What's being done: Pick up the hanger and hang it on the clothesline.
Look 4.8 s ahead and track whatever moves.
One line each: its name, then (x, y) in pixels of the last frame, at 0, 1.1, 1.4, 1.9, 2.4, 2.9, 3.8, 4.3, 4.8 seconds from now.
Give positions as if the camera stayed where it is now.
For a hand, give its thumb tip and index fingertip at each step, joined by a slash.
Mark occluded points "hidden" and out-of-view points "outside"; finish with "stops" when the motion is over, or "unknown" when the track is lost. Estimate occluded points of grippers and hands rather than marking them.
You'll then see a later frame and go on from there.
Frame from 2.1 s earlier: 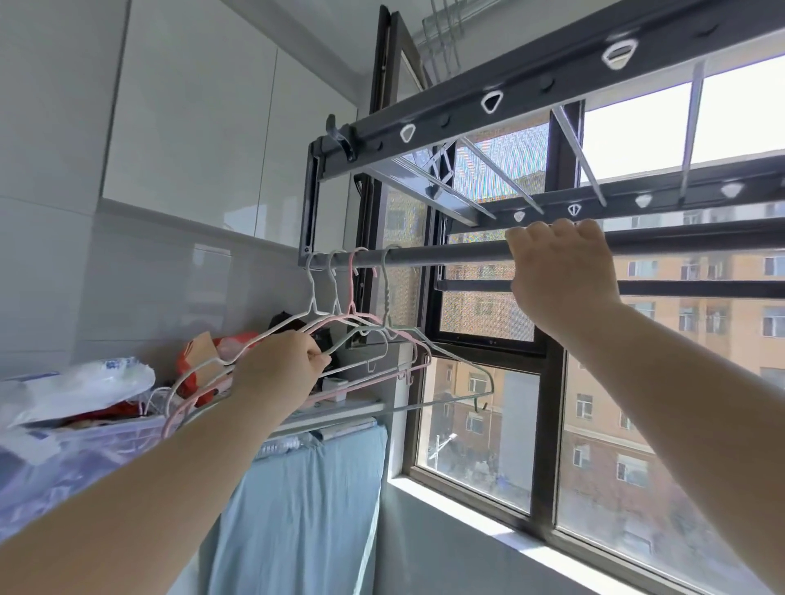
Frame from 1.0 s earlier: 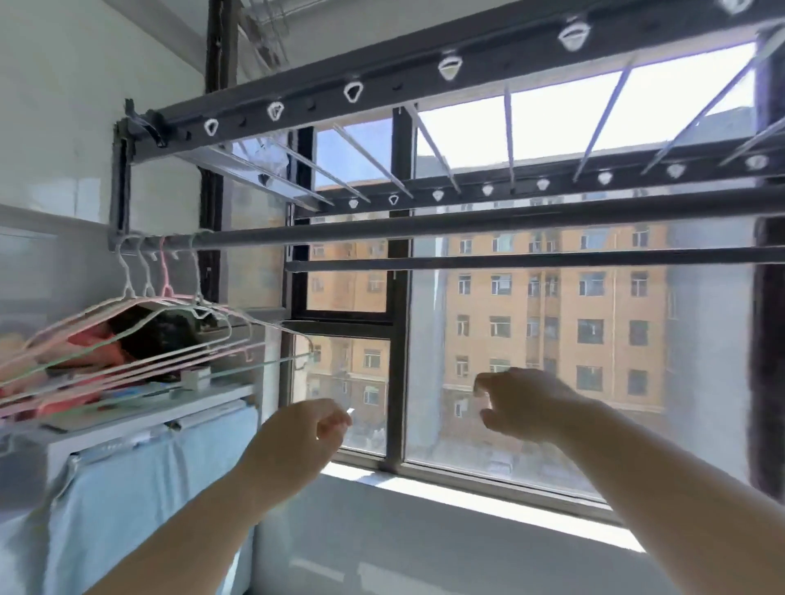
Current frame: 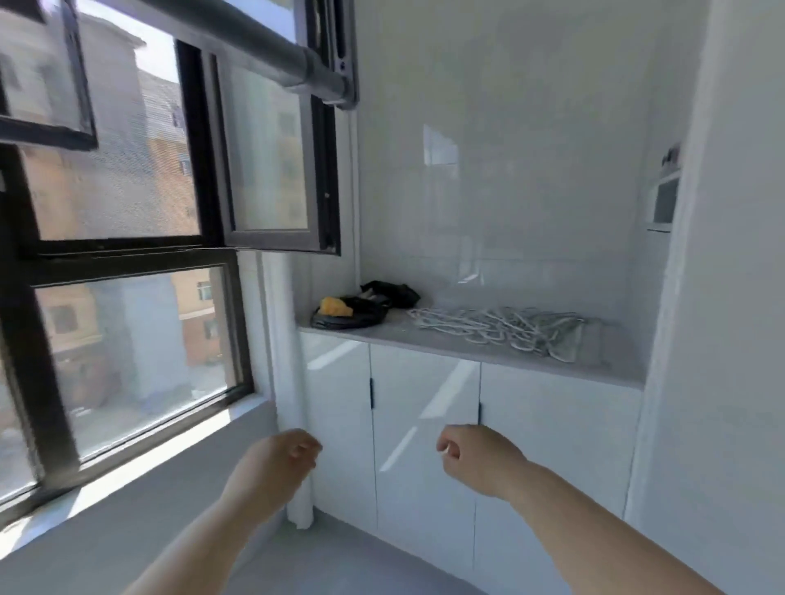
green wire hanger: hidden (528, 317) (528, 317) (534, 322) (540, 301) (533, 299) (525, 278) (479, 287) (334, 364)
left hand: (309, 444)/(325, 447) (477, 351)/(485, 348) (508, 327)/(505, 326) (519, 325)/(511, 330) (512, 308)/(517, 310) (501, 308)/(507, 310) (475, 290)/(481, 293) (411, 312)/(425, 316) (283, 398)/(308, 406)
right hand: (444, 446)/(434, 440) (544, 366)/(551, 367) (545, 357)/(551, 368) (546, 355)/(550, 365) (547, 356)/(550, 366) (548, 355)/(552, 366) (553, 320)/(557, 312) (484, 264)/(477, 262) (309, 301)/(297, 304)

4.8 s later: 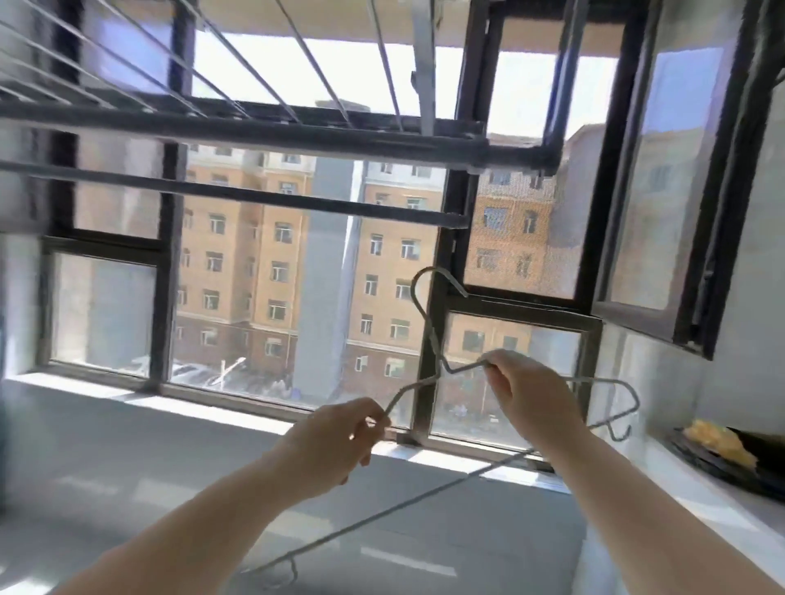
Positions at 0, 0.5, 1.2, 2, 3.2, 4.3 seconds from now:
green wire hanger: (448, 423) outside outside outside outside hidden
left hand: (387, 416)/(391, 433) outside outside outside outside outside
right hand: (483, 363)/(478, 362) (31, 296)/(49, 298) outside outside outside (25, 290)/(66, 299)

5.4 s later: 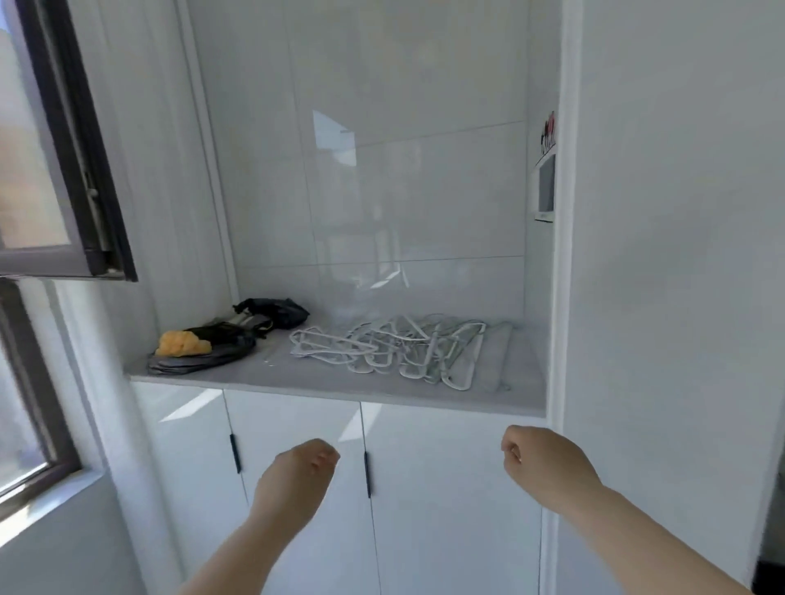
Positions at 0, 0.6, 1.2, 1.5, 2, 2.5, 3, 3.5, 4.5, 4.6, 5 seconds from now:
white plastic hanger: (405, 331) (405, 331) (405, 331) (404, 328) (411, 297) (384, 312) (365, 349) (59, 582) hidden hidden hidden
left hand: (330, 451)/(341, 461) (379, 394)/(384, 389) (409, 326)/(391, 330) (406, 339)/(398, 338) (380, 316)/(385, 308) (320, 326)/(336, 316) (278, 381)/(303, 372) outside unknown
right hand: (508, 437)/(502, 442) (458, 407)/(459, 391) (445, 381)/(447, 389) (445, 382)/(448, 390) (443, 386)/(448, 397) (440, 329)/(447, 315) (392, 323)/(385, 319) (158, 458)/(119, 435) unknown

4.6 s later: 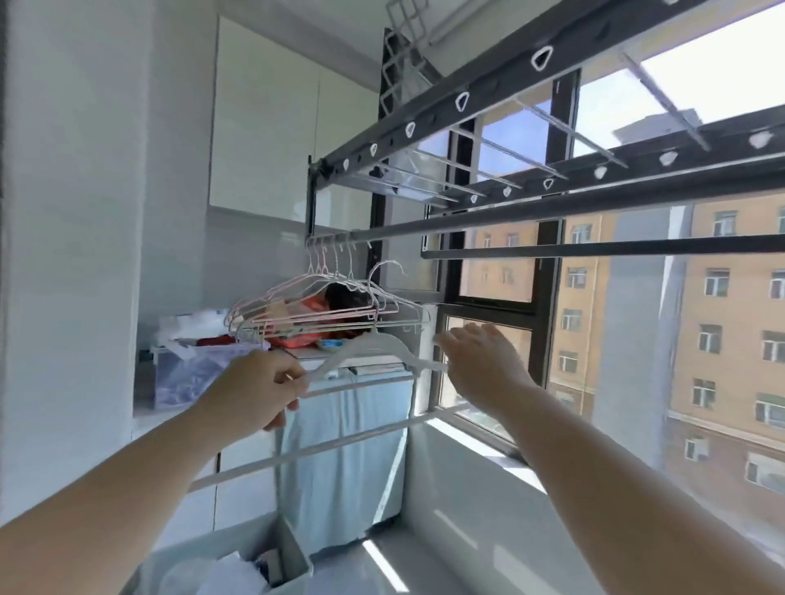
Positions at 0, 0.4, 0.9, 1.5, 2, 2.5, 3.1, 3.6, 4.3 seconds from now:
white plastic hanger: (365, 386) (337, 312) (344, 290) (356, 303) (357, 305) (351, 302) (347, 299) hidden hidden
left hand: (304, 380)/(309, 391) (295, 312)/(303, 320) (317, 281)/(323, 289) (335, 294)/(335, 306) (335, 293)/(337, 302) (332, 292)/(331, 306) (348, 270)/(351, 262) (630, 367)/(648, 388) unknown
right hand: (452, 345)/(431, 329) (430, 234)/(415, 202) (445, 234)/(441, 216) (462, 251)/(445, 218) (462, 248)/(450, 226) (444, 235)/(443, 211) (476, 265)/(463, 236) (713, 397)/(711, 372) unknown

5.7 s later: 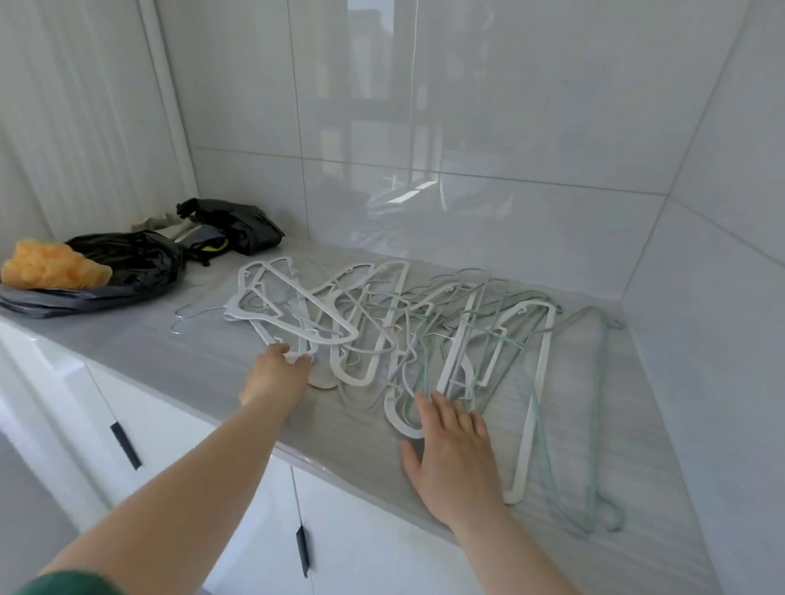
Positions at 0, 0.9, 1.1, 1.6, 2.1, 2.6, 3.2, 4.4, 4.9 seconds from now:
white plastic hanger: (285, 307) (260, 307) (251, 310) (112, 337) hidden hidden hidden hidden hidden
left hand: (305, 352)/(284, 343) (230, 338)/(231, 336) (200, 328)/(209, 328) outside unknown
right hand: (400, 434)/(412, 401) (404, 471)/(416, 446) (410, 437)/(415, 398) (372, 410)/(403, 367) unknown

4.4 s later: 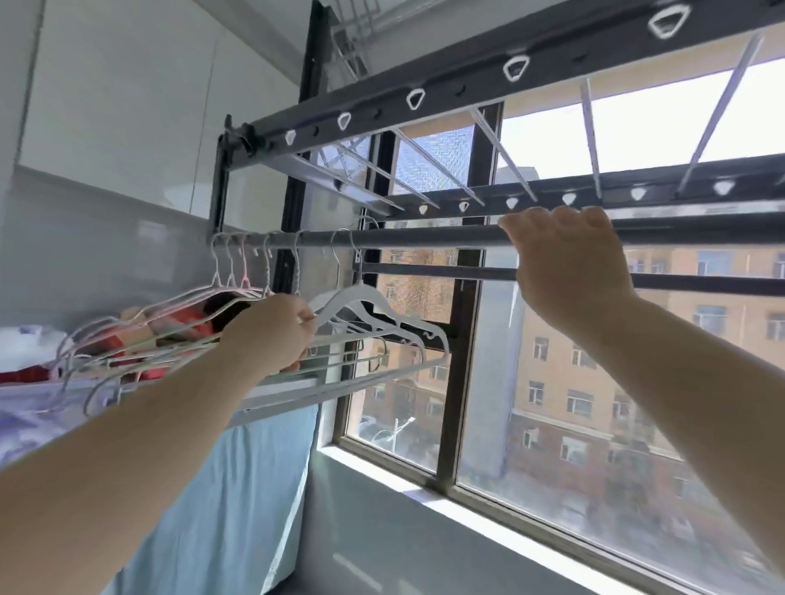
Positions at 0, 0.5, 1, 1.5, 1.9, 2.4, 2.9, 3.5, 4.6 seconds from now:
left hand: (313, 319)/(318, 326) (322, 320)/(323, 331) (329, 328)/(323, 341) (358, 311)/(361, 291) (736, 483)/(777, 508) unknown
right hand: (531, 240)/(505, 210) (528, 246)/(508, 215) (528, 249)/(507, 213) (541, 296)/(528, 267) outside unknown

